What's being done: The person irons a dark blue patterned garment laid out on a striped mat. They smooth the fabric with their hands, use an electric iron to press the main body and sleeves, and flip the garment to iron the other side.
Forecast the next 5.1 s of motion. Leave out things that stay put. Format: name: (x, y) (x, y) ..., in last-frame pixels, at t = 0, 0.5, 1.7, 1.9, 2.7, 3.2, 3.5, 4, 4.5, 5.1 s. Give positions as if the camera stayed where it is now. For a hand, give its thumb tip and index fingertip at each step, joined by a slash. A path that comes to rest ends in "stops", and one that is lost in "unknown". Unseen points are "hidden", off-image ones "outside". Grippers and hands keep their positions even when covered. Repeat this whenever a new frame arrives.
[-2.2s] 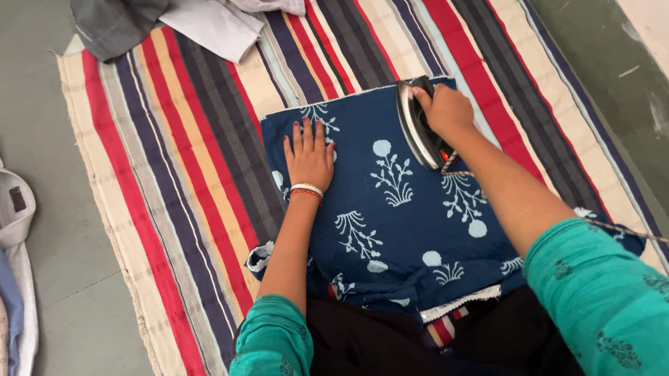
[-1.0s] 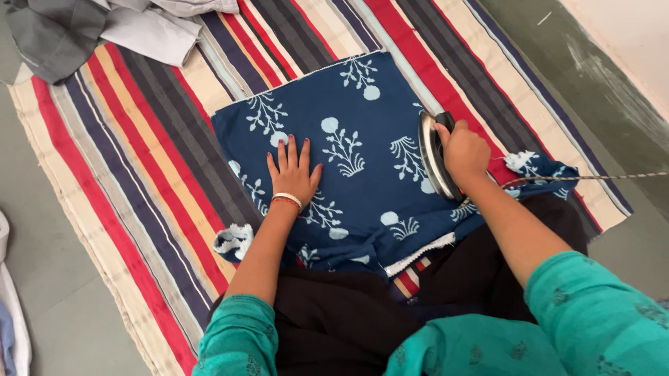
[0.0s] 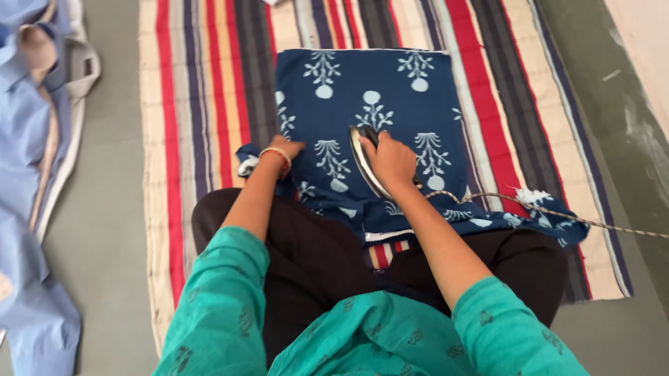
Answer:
black and silver electric iron: (374, 163) (376, 158) (348, 144) (356, 164) (435, 147) (375, 198) (356, 166) (345, 192) (350, 160) (348, 172)
dark blue floral garment: (368, 136) (380, 136) (385, 147) (387, 139) (387, 154) (375, 153) (378, 142) (369, 151) (375, 141) (375, 148)
left hand: (303, 145)/(284, 142) (319, 151)/(287, 138) (354, 221)/(358, 207) (356, 220)/(358, 211) (380, 249)/(379, 259) (307, 176)/(284, 178) (264, 167)/(255, 165) (303, 158)/(282, 182) (281, 170)/(272, 166) (300, 181)/(289, 185)
right hand: (360, 139)/(381, 148) (371, 136)/(384, 133) (336, 132)/(348, 125) (340, 154)/(347, 146) (426, 128)/(437, 125) (359, 203)/(375, 195) (340, 159)/(359, 158) (324, 193)/(340, 187) (329, 150)/(349, 151) (330, 167)/(350, 164)

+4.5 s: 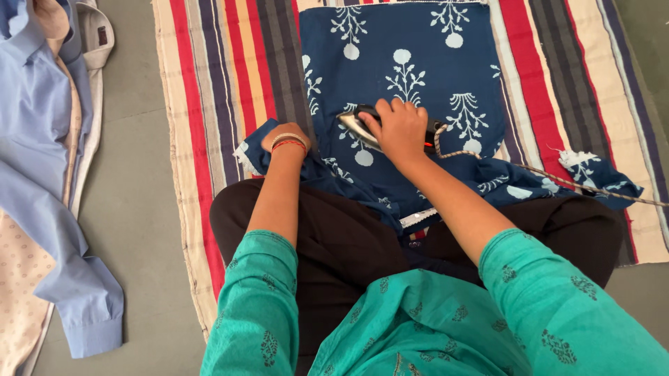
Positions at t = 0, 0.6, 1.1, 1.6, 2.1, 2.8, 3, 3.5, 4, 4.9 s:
black and silver electric iron: (383, 126) (382, 139) (352, 122) (347, 110) (372, 149) (428, 159) (477, 145) (444, 152) (441, 98) (491, 128)
left hand: (303, 142)/(293, 138) (324, 152)/(312, 157) (313, 155)/(302, 150) (307, 157)/(302, 155) (311, 128)/(300, 144) (323, 145)/(311, 151) (319, 143)/(309, 143) (374, 102)/(359, 106) (393, 129)/(371, 91) (390, 127)/(369, 92)
right hand: (359, 116)/(381, 116) (361, 136)/(383, 130) (330, 121)/(350, 115) (324, 100)/(345, 95) (350, 150)/(368, 138) (408, 154)/(426, 145) (466, 123)/(487, 129) (437, 128)/(451, 136) (450, 62)/(451, 76) (515, 97)/(508, 112)

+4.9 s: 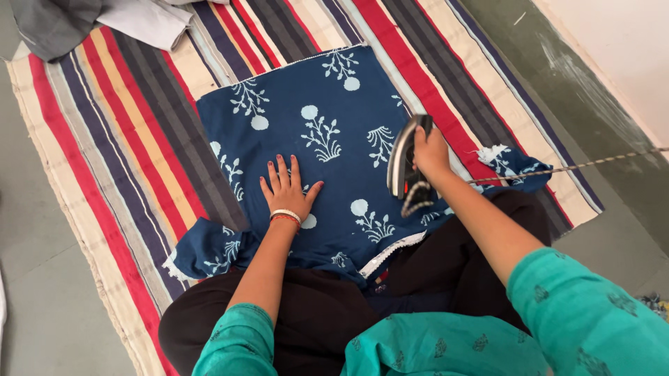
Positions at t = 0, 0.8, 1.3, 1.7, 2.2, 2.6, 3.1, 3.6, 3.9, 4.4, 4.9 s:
black and silver electric iron: (409, 157) (357, 162) (309, 169) (290, 188) (252, 159) (231, 132) (240, 153) (271, 210) (299, 230) (379, 162) (303, 161)
left hand: (321, 183)/(291, 157) (317, 189)/(289, 161) (269, 191)/(233, 175) (247, 202)/(238, 200) (245, 204)/(229, 200) (238, 196)/(234, 195) (230, 191)/(229, 192) (213, 181)/(199, 186) (240, 194)/(234, 206) (235, 188)/(227, 184) (280, 153)/(266, 137)
right hand: (417, 127)/(417, 139) (351, 133)/(364, 139) (295, 162)/(303, 152) (279, 186)/(281, 168) (242, 152)/(247, 136) (223, 121)/(230, 109) (230, 146)/(232, 130) (260, 209)/(257, 191) (288, 234)/(286, 215) (376, 140)/(391, 137) (296, 143)/(312, 141)

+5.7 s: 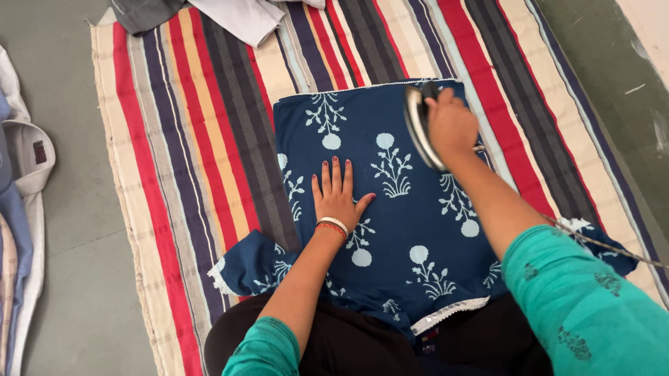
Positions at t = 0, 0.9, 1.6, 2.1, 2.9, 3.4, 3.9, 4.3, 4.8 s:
black and silver electric iron: (423, 125) (459, 183) (361, 242) (364, 241) (358, 253) (348, 264) (327, 213) (347, 255) (335, 238)
left hand: (374, 194)/(346, 161) (377, 197)/(348, 163) (318, 176)/(288, 165) (280, 184)/(280, 182) (282, 188)/(284, 186) (275, 183)/(278, 180) (270, 181)/(274, 177) stops
right hand: (430, 100)/(446, 102) (467, 158)/(484, 162) (343, 230)/(360, 225) (349, 232)/(366, 225) (333, 248)/(356, 235) (322, 273)/(335, 248) (299, 206)/(324, 196) (326, 267)/(340, 243) (308, 223)/(330, 224)

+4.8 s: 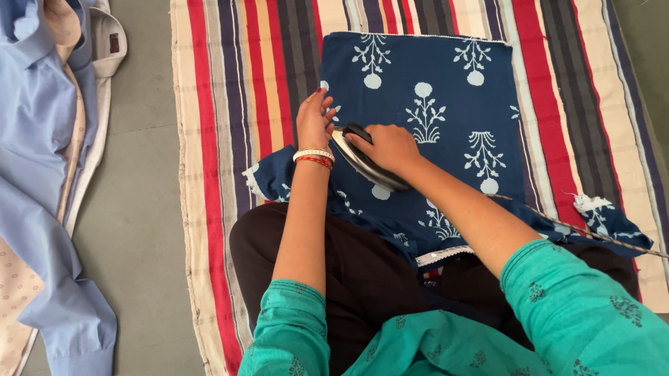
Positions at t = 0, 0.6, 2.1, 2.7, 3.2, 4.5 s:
black and silver electric iron: (369, 157) (354, 124) (481, 143) (508, 153) (428, 168) (455, 76)
left hand: (319, 91)/(324, 91) (321, 88)/(324, 88) (402, 151)/(387, 128) (398, 164)/(388, 126) (395, 141)/(387, 112) (403, 144)/(401, 124)
right hand: (347, 135)/(366, 145) (342, 81)/(356, 101) (488, 95)/(492, 121) (519, 110)/(515, 140) (425, 133)/(428, 157) (457, 29)/(462, 59)

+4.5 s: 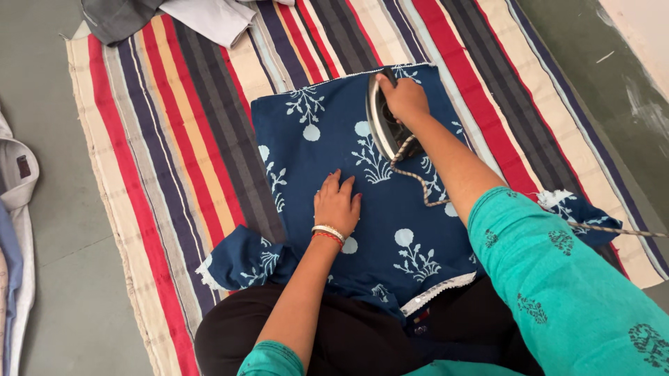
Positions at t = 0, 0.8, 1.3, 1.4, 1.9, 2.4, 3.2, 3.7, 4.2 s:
black and silver electric iron: (389, 117) (439, 106) (459, 151) (467, 157) (475, 189) (395, 212) (317, 148) (336, 124) (333, 154)
dark blue floral garment: (374, 186) (374, 186) (374, 186) (374, 186) (374, 186) (374, 186) (374, 186) (374, 186) (376, 204)
left hand: (357, 196)/(350, 176) (362, 200)/(355, 173) (364, 203)/(352, 172) (363, 203)/(351, 172) (362, 204)/(349, 174) (342, 197)/(332, 175) (285, 161)/(260, 138) (271, 155)/(270, 124) (272, 151)/(257, 122)
right hand: (377, 74)/(391, 98) (441, 62)/(451, 88) (462, 107)/(474, 132) (472, 114)/(481, 139) (484, 148)/(487, 174) (380, 177)/(395, 194) (300, 107)/(321, 125) (319, 84)/(339, 101) (307, 123)/(333, 135)

